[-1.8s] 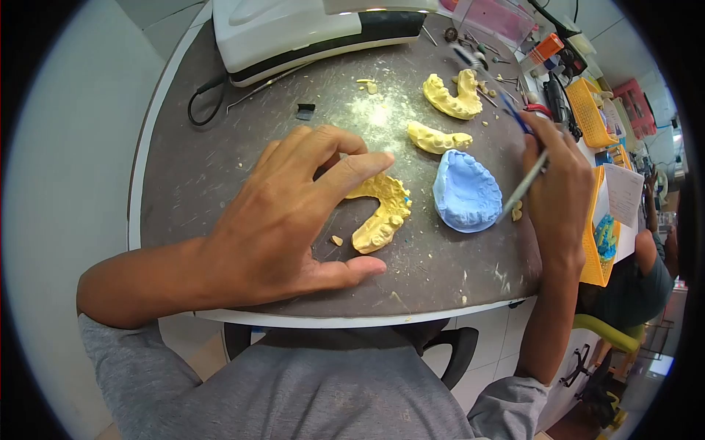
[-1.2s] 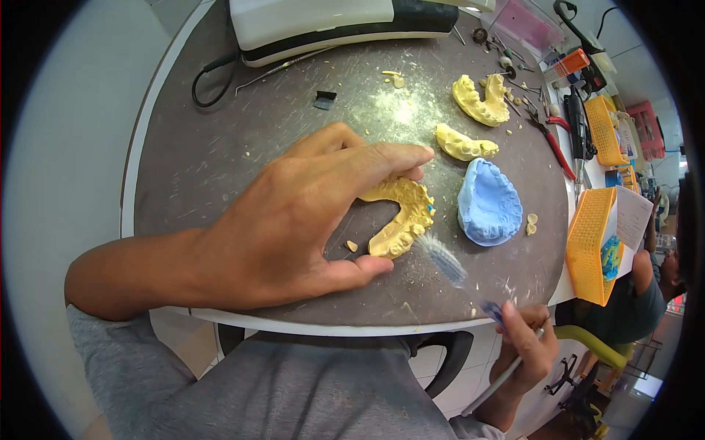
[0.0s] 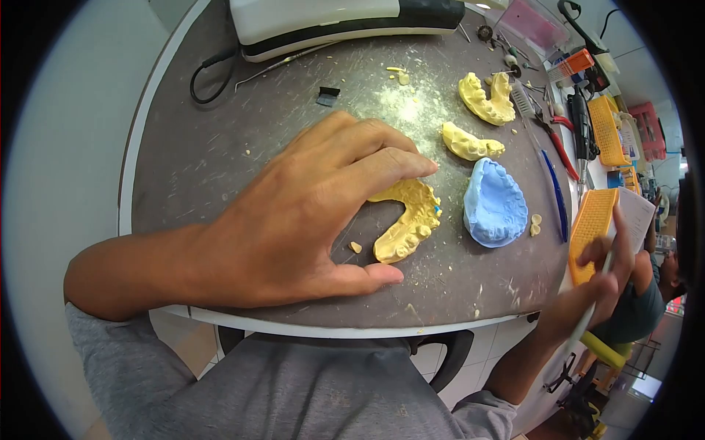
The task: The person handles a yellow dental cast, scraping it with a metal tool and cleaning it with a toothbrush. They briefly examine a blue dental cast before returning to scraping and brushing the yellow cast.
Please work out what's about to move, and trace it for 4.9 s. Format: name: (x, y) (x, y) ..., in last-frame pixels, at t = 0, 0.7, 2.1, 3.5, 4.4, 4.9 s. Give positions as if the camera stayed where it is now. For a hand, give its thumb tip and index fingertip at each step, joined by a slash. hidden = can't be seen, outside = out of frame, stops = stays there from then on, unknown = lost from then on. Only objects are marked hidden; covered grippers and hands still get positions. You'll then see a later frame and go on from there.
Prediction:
yellow horseshoe dental cast with blue spot: (420, 211) (419, 213) (428, 237) stops
metal scalpel knife: (587, 313) (464, 337) (447, 334) (431, 330) (439, 337) (432, 329)
left hand: (381, 272)/(439, 168) (383, 267)/(428, 177) (389, 289)/(444, 200) (378, 281)/(444, 214) stops
right hand: (616, 276)/(615, 209) (420, 314)/(451, 294) (417, 318)/(441, 306) (410, 312)/(430, 308) (405, 320)/(429, 310) (412, 309)/(428, 305)

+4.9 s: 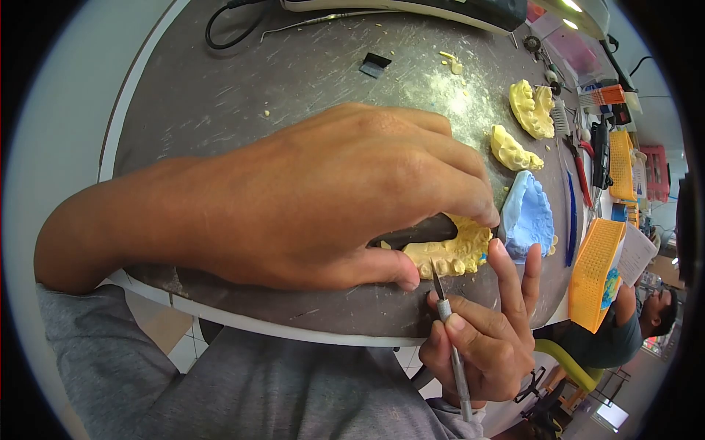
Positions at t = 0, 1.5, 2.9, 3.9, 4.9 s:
metal scalpel knife: (453, 343) (493, 347) (459, 358) (453, 360) (460, 359)
left hand: (409, 295)/(491, 224) (406, 286)/(489, 224) (421, 297)/(480, 213) (406, 288)/(474, 218) (419, 296)/(476, 209)
right hand: (432, 320)/(453, 318) (449, 343)/(485, 331) (422, 341)/(459, 333) (419, 335)/(455, 332) (428, 341)/(459, 336)

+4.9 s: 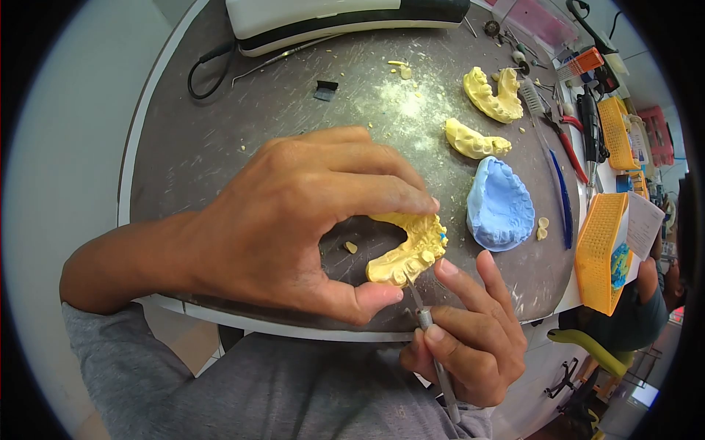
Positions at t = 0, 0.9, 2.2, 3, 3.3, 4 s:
yellow horseshoe dental cast with blue spot: (424, 239) (424, 239) (373, 115) (411, 208) stops
metal scalpel knife: (434, 350) (439, 349) (576, 345) (443, 340) (433, 329) (433, 325)
left hand: (385, 289)/(430, 202) (376, 285)/(431, 204) (375, 81)/(368, 111) (378, 268)/(421, 169) (385, 269)/(424, 176) (381, 267)/(419, 170)
right hand: (402, 333)/(429, 326) (400, 333)/(432, 322) (572, 361)/(591, 332) (420, 302)/(443, 305) (401, 290)/(430, 298) (397, 292)/(436, 296)

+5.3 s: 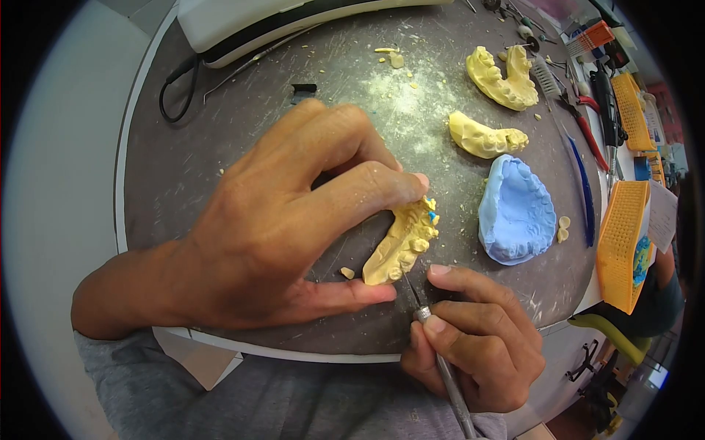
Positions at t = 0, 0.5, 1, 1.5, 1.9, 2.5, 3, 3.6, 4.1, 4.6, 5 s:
yellow horseshoe dental cast with blue spot: (410, 227) (410, 226) (410, 225) (410, 225) (410, 224) (410, 223) (401, 207) (401, 205) (400, 205) (402, 204) (404, 213)
metal scalpel knife: (438, 354) (439, 354) (442, 354) (445, 354) (445, 358) (445, 356) (600, 230) (528, 376) (532, 379) (544, 381) (597, 318)
blue and clear toothbrush: (572, 144) (572, 144) (572, 144) (572, 144) (572, 144) (572, 144) (573, 146) (497, 301) (500, 305) (517, 305) (571, 173)
left hand: (377, 292)/(415, 180) (378, 293)/(412, 179) (378, 293)/(413, 179) (375, 289)/(411, 183) (372, 285)/(412, 183) (372, 286)/(409, 185) (372, 264)/(411, 169) (372, 267)/(403, 166) (377, 271)/(404, 167) (368, 266)/(398, 164) (357, 260)/(417, 161)

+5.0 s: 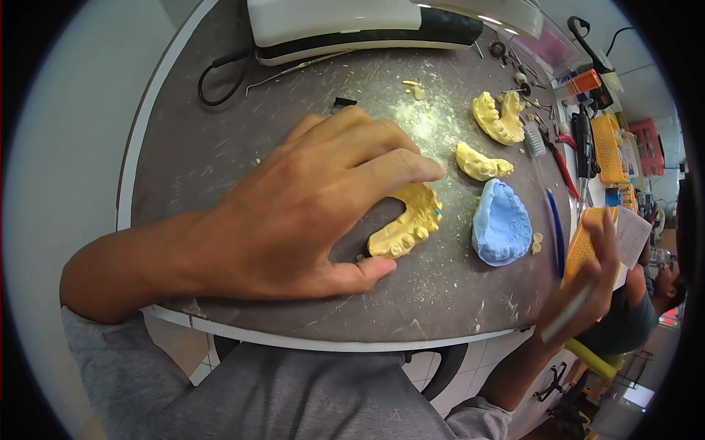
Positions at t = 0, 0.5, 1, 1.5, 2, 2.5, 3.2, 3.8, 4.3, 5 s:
yellow horseshoe dental cast with blue spot: (420, 214) (429, 250) (429, 250) (428, 251) (428, 250) (429, 250) (429, 249) (426, 245) stops
metal scalpel knife: (568, 311) (452, 357) (450, 349) (451, 347) stops
left hand: (372, 254)/(437, 175) (374, 282)/(446, 219) unknown
right hand: (595, 252)/(610, 210) (419, 344)/(452, 339) (411, 333)/(441, 329) (412, 329)/(441, 323) (418, 335)/(447, 329) (415, 330)/(442, 321) (417, 332)/(446, 322) (417, 332)/(444, 323) (414, 329)/(442, 326) (425, 333)/(449, 329)

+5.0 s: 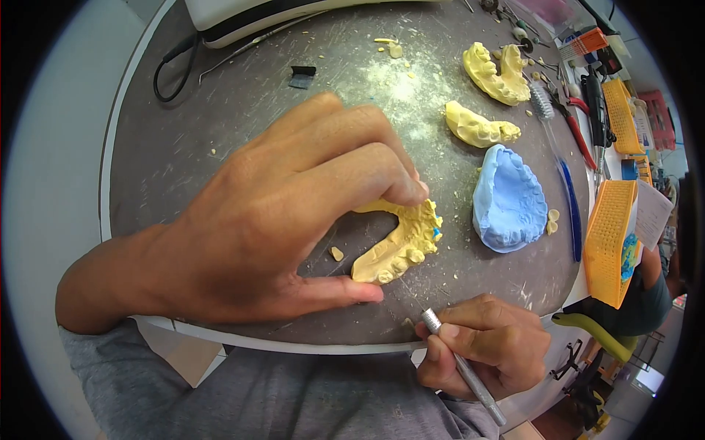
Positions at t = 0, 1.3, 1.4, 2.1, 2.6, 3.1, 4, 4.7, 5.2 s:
yellow horseshoe dental cast with blue spot: (413, 231) (417, 234) (418, 232) (398, 225) (395, 230) stops
metal scalpel knife: (452, 351) (497, 361) (501, 371) (471, 354) (436, 358) (437, 353) (437, 352) (439, 352) (442, 351)
left hand: (369, 289)/(420, 197) (367, 288)/(424, 201) (366, 289)/(419, 201) (350, 291)/(436, 177) (359, 284)/(426, 192) (369, 291)/(417, 192) (364, 289)/(413, 198) stops
right hand: (418, 336)/(445, 334) (448, 345)/(480, 335) (451, 361)/(493, 351) (430, 333)/(471, 316) (395, 323)/(423, 317) (396, 321)/(427, 320) (399, 323)/(427, 318) (394, 337)/(427, 321) (399, 338)/(433, 322)

